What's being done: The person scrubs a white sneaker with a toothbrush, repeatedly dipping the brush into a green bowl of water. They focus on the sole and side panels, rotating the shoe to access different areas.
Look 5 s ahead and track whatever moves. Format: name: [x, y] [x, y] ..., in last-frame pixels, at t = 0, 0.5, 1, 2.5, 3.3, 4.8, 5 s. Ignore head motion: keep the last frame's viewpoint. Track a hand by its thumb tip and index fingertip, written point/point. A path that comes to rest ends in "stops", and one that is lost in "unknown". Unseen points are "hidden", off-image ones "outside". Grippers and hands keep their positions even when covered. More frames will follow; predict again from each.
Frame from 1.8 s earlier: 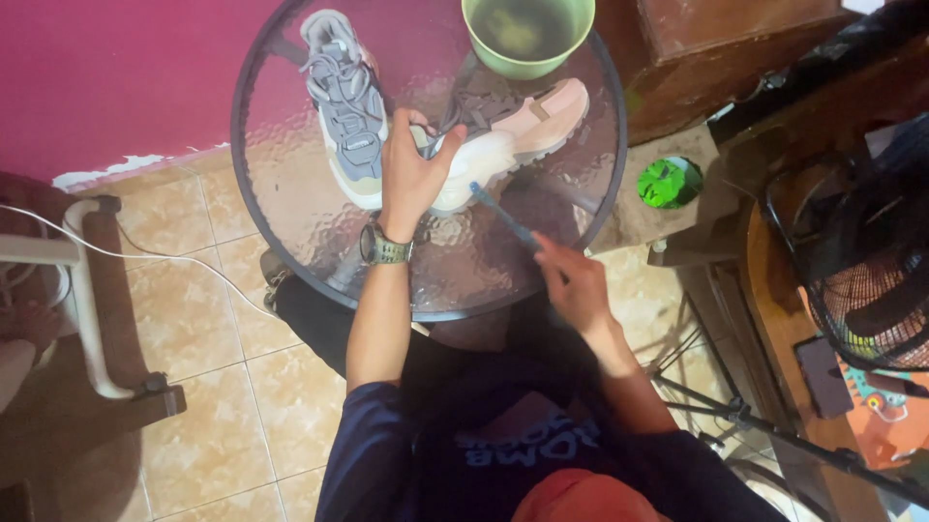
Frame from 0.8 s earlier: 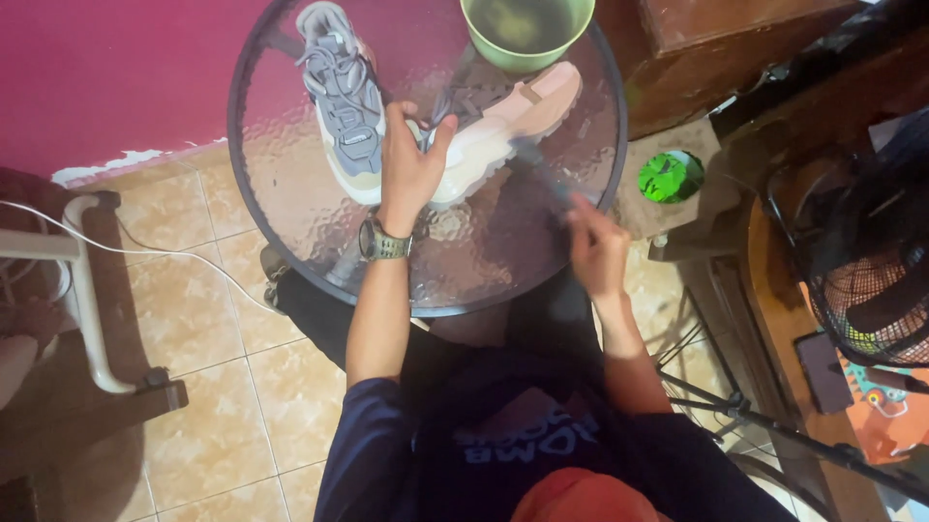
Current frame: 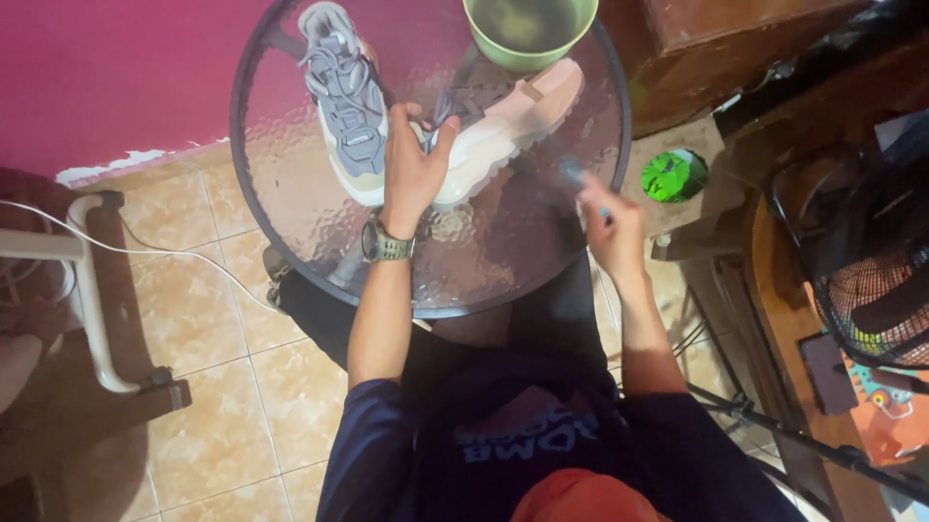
blue toothbrush: [570, 170] [597, 144] [600, 149] [509, 214] [475, 222] [481, 225] [485, 209]
left hand: [452, 120]/[420, 110] [452, 122]/[419, 111] [452, 121]/[422, 113] [459, 124]/[428, 120] [466, 136]/[437, 129] stops
right hand: [581, 197]/[577, 195] [617, 182]/[611, 162] [617, 185]/[613, 163] [530, 244]/[527, 226] [508, 249]/[493, 232] [509, 242]/[522, 245] [514, 235]/[533, 243]

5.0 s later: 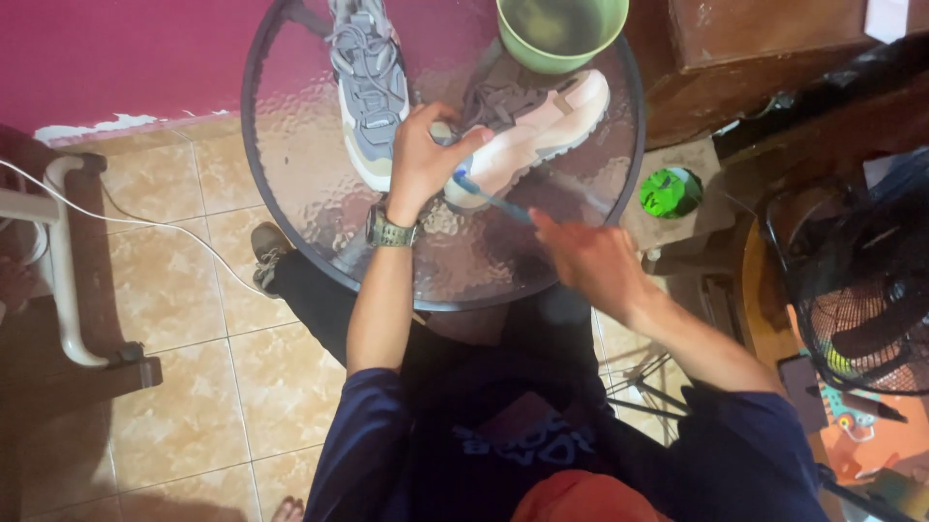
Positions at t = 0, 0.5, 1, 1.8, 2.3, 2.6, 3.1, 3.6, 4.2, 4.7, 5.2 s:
blue toothbrush: [505, 206] [525, 195] [525, 195] [489, 204] [518, 187] [523, 186] [518, 206] [519, 204] [544, 180] [567, 149] [564, 156]
left hand: [490, 138]/[463, 123] [491, 134]/[463, 127] [430, 92]/[450, 130] [425, 89]/[453, 125] [436, 95]/[456, 133] [437, 92]/[459, 127] [471, 107]/[456, 137] [487, 127]/[452, 130] [482, 125]/[469, 127] stops
right hand: [532, 235]/[549, 245] [548, 216]/[556, 231] [539, 220]/[536, 211] [513, 222]/[508, 215] [539, 215]/[537, 204] [536, 209]/[533, 211] [542, 238]/[539, 223] [544, 238]/[538, 229] [564, 226]/[538, 197] [585, 194]/[569, 160] [587, 196]/[572, 170]

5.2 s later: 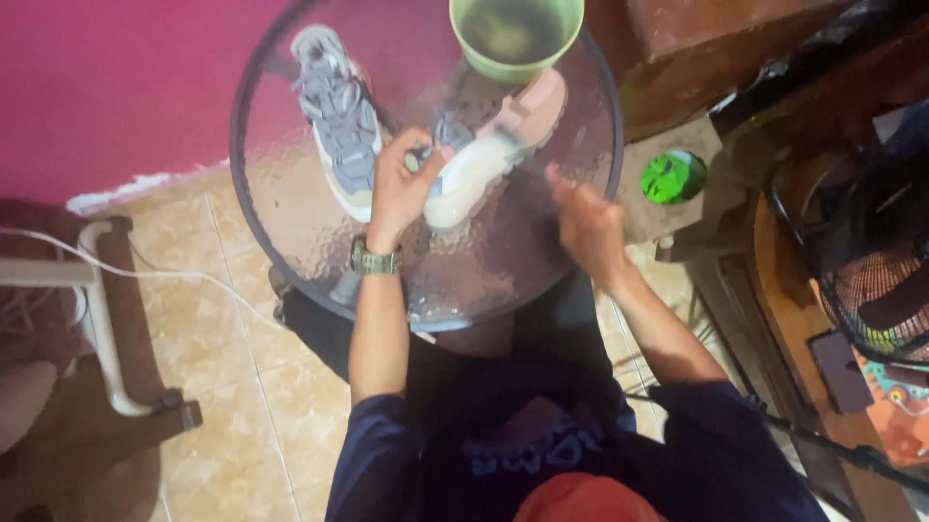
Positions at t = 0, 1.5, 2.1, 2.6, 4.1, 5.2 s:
blue toothbrush: [537, 165] [582, 151] [538, 203] [541, 186] [533, 190] [568, 175]
left hand: [447, 148]/[437, 148] [465, 182]/[461, 186] [473, 182]/[463, 182] [467, 168]/[461, 173] [465, 163]/[459, 172] [503, 166]/[466, 160]
right hand: [566, 201]/[546, 178] [605, 192]/[589, 162] [561, 230]/[548, 218] [564, 219]/[551, 196] [563, 226]/[548, 209] [580, 200]/[573, 171]

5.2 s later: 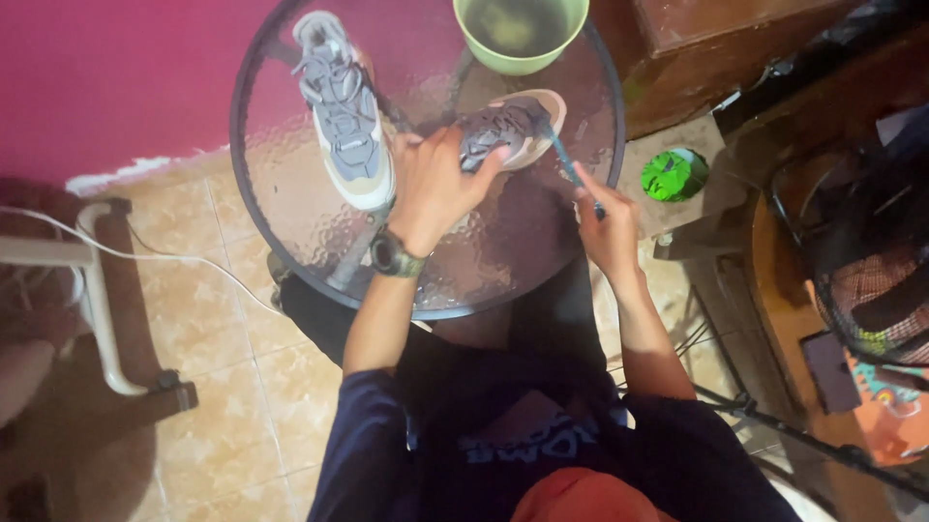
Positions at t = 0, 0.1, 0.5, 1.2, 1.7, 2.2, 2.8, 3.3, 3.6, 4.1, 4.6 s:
white and grey sneaker: [483, 142] [484, 144] [483, 145] [479, 145] [489, 151] [503, 167] [509, 182] [513, 190] [514, 198] stops
blue toothbrush: [569, 167] [564, 165] [573, 136] [564, 111] [562, 157] [594, 177] [586, 173] [581, 186] [598, 184] [594, 192] [589, 194]
left hand: [503, 155]/[467, 149] [512, 143]/[470, 140] [503, 139]/[472, 131] [518, 155]/[458, 116] [501, 196]/[471, 141] [510, 226]/[501, 188] [511, 253]/[517, 214] [507, 249]/[522, 225] [513, 246]/[522, 233] [512, 255]/[462, 210] [500, 253]/[449, 204]
right hand: [580, 192]/[574, 163] [577, 200]/[569, 170] [589, 159]/[579, 135] [590, 156]/[577, 163] [577, 182]/[569, 187] [603, 212]/[598, 182] [595, 219]/[593, 222] [593, 223]/[585, 192] [609, 216]/[601, 196] [596, 226]/[596, 200] [591, 235]/[589, 211]

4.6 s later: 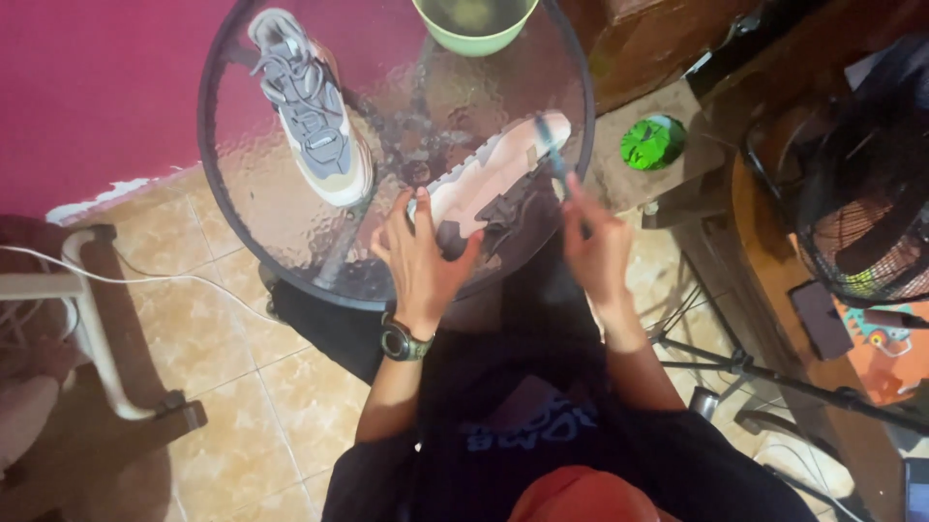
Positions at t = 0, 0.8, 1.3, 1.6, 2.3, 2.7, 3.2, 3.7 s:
blue toothbrush: [562, 167] [569, 163] [544, 181] [554, 181] [492, 228] [499, 198] [475, 222] [482, 213]
left hand: [481, 236]/[424, 191] [484, 233]/[422, 190] [482, 234]/[424, 194] [483, 232]/[423, 190] [481, 233]/[409, 191] [480, 235]/[406, 193] [478, 237]/[399, 194] [489, 270]/[389, 200]
right hand: [568, 208]/[563, 184] [574, 192]/[567, 169] [556, 213]/[549, 201] [564, 207]/[558, 197] [503, 254]/[493, 234] [513, 234]/[503, 221] [499, 250]/[485, 231] [508, 235]/[495, 215]

